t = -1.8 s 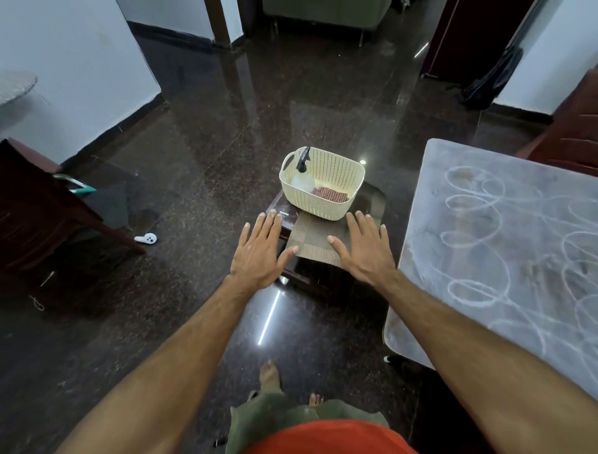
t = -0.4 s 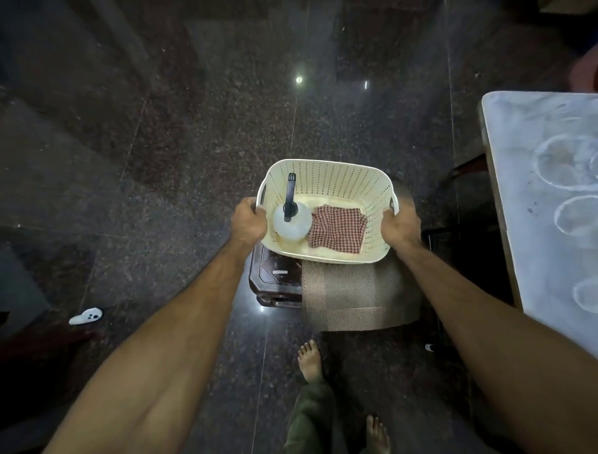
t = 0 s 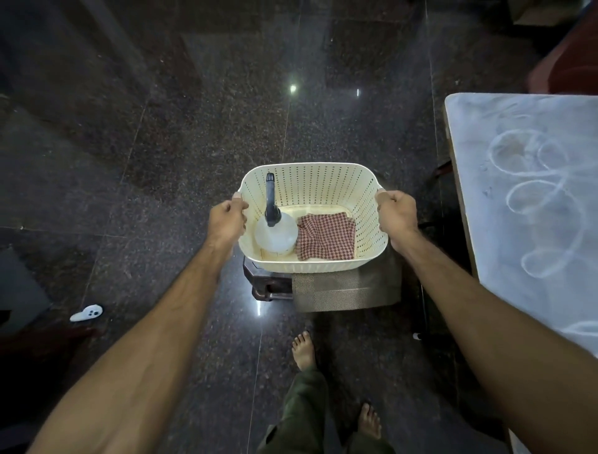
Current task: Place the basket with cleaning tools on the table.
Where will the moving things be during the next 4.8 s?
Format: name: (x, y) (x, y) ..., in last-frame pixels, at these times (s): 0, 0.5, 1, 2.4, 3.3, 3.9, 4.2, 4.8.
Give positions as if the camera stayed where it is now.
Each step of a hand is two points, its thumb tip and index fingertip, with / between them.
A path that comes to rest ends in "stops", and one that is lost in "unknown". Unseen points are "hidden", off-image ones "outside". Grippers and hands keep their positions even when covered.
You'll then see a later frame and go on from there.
cream perforated plastic basket: (313, 217) (383, 325) outside outside outside outside stops
white spray bottle with black nozzle: (275, 225) (339, 368) outside outside outside outside outside outside
red and white checkered cloth: (326, 237) (410, 356) outside outside outside outside stops
left hand: (240, 196)/(250, 207) (264, 296)/(285, 325) (400, 430)/outside outside outside outside outside outside
right hand: (380, 192)/(373, 200) (489, 273)/(492, 301) outside outside outside outside outside outside

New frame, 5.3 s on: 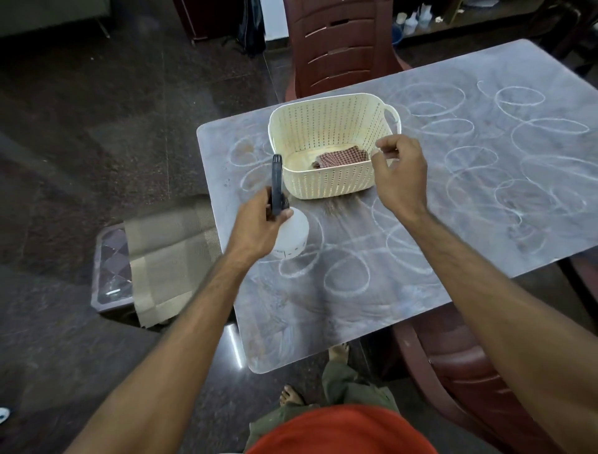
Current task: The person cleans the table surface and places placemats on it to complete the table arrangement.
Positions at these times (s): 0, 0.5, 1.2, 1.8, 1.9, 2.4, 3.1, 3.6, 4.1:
white spray bottle with black nozzle: (285, 223) (276, 231) stops
red and white checkered cloth: (341, 158) (341, 158) (341, 158) (330, 165) (330, 165) (331, 165) (340, 99) (340, 185) (354, 220)
left hand: (290, 210)/(285, 201) (278, 227)/(274, 218) (282, 198)/(273, 205) (271, 163)/(261, 171) (272, 163)/(262, 170) (276, 159)/(266, 166) (303, 129)/(299, 126) (346, 180)/(340, 184) (339, 234)/(348, 227)
right hand: (378, 152)/(378, 145) (367, 186)/(365, 179) (333, 160)/(334, 152) (326, 171)/(327, 160) (328, 171)/(328, 160) (337, 163)/(331, 159) (338, 88)/(339, 89) (339, 179)/(344, 180) (340, 206)/(329, 226)

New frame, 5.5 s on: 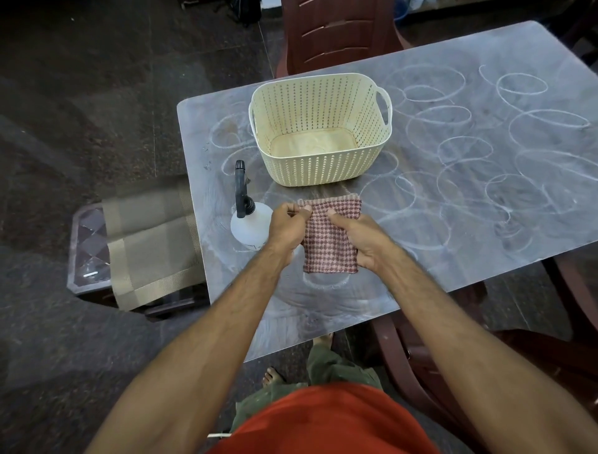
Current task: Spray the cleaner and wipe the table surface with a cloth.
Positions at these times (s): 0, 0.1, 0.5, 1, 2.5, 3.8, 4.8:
white spray bottle with black nozzle: (250, 217) (250, 217) (250, 217) (257, 218) outside (223, 341) (214, 403)
red and white checkered cloth: (331, 234) (333, 233) (343, 229) (333, 242) (332, 296) (356, 289) (345, 301)
left hand: (307, 207)/(306, 212) (301, 210)/(302, 211) (253, 237)/(249, 253) (273, 197)/(248, 179) (240, 388)/(240, 392) (260, 292)/(252, 302) (228, 341)/(229, 335)
right hand: (325, 215)/(322, 218) (329, 213)/(324, 219) (340, 209)/(335, 214) (332, 223)/(326, 228) (323, 278)/(319, 282) (351, 269)/(348, 274) (314, 323)/(313, 297)

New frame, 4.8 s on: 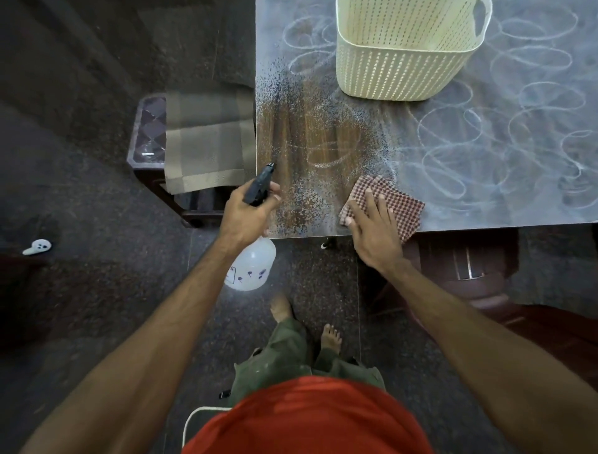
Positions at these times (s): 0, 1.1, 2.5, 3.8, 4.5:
white spray bottle with black nozzle: (251, 248) (227, 227) (212, 167) (230, 163) (281, 172)
red and white checkered cloth: (384, 208) (324, 178) (283, 165) (343, 165) (423, 159)
left hand: (276, 195)/(277, 191) (248, 175)/(250, 172) (240, 120)/(242, 118) (261, 119)/(265, 118) (315, 128)/(318, 128)
right hand: (349, 220)/(352, 201) (298, 186)/(309, 160) (262, 177)/(267, 153) (321, 171)/(332, 151) (401, 157)/(416, 142)

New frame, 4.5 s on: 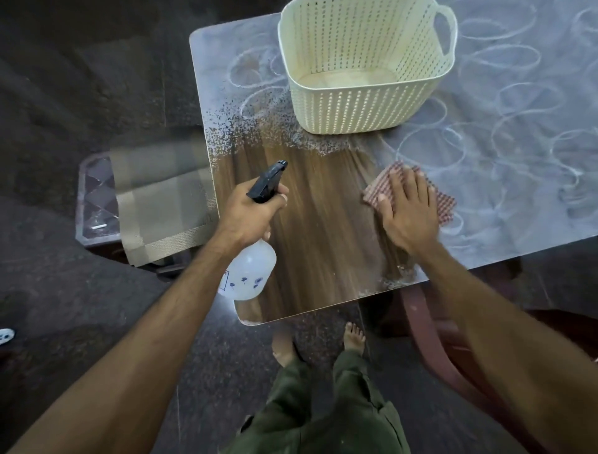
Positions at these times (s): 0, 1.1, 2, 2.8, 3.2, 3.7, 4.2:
white spray bottle with black nozzle: (249, 256) (310, 247) (352, 238) (396, 257) (381, 253) (379, 221) (381, 209)
red and white checkered cloth: (408, 195) (371, 265) (400, 237) (447, 231) (505, 220) (447, 236) (410, 193)
left hand: (281, 196)/(285, 194) (350, 190)/(351, 188) (400, 192)/(394, 200) (452, 231)/(457, 235) (428, 204)/(427, 204) (419, 165)/(419, 165) (418, 149)/(418, 150)
right hand: (384, 197)/(397, 175) (348, 281)/(349, 249) (374, 247)/(381, 219) (416, 243)/(422, 221) (480, 219)/(492, 198) (426, 251)/(427, 222) (387, 211)/(386, 184)

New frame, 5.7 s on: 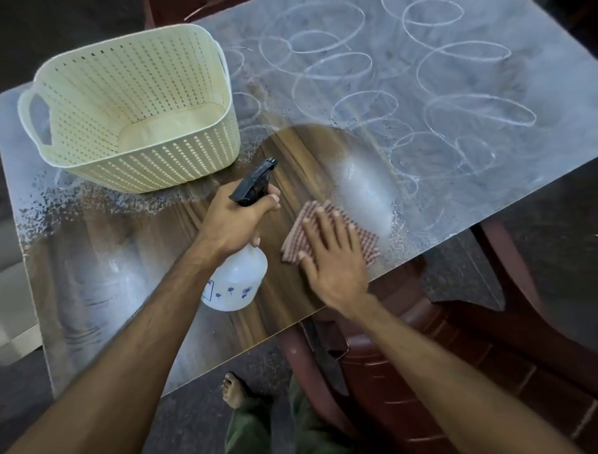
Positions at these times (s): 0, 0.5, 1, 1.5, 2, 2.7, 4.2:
white spray bottle with black nozzle: (235, 266) (237, 279) (255, 290) (269, 271) (273, 265) (262, 244) (256, 267)
red and white checkered cloth: (329, 236) (390, 193) (410, 216) (380, 240) (369, 202) (357, 195) (347, 138)
left hand: (274, 197)/(275, 197) (278, 205)/(281, 208) (298, 220)/(300, 222) (313, 203)/(317, 206) (317, 198)/(318, 200) (304, 180)/(305, 181) (298, 197)/(300, 199)
right hand: (304, 253)/(312, 220) (361, 195)/(376, 170) (383, 217)/(396, 192) (354, 252)/(362, 220) (342, 213)/(351, 184) (332, 207)/(338, 182) (334, 129)/(333, 121)

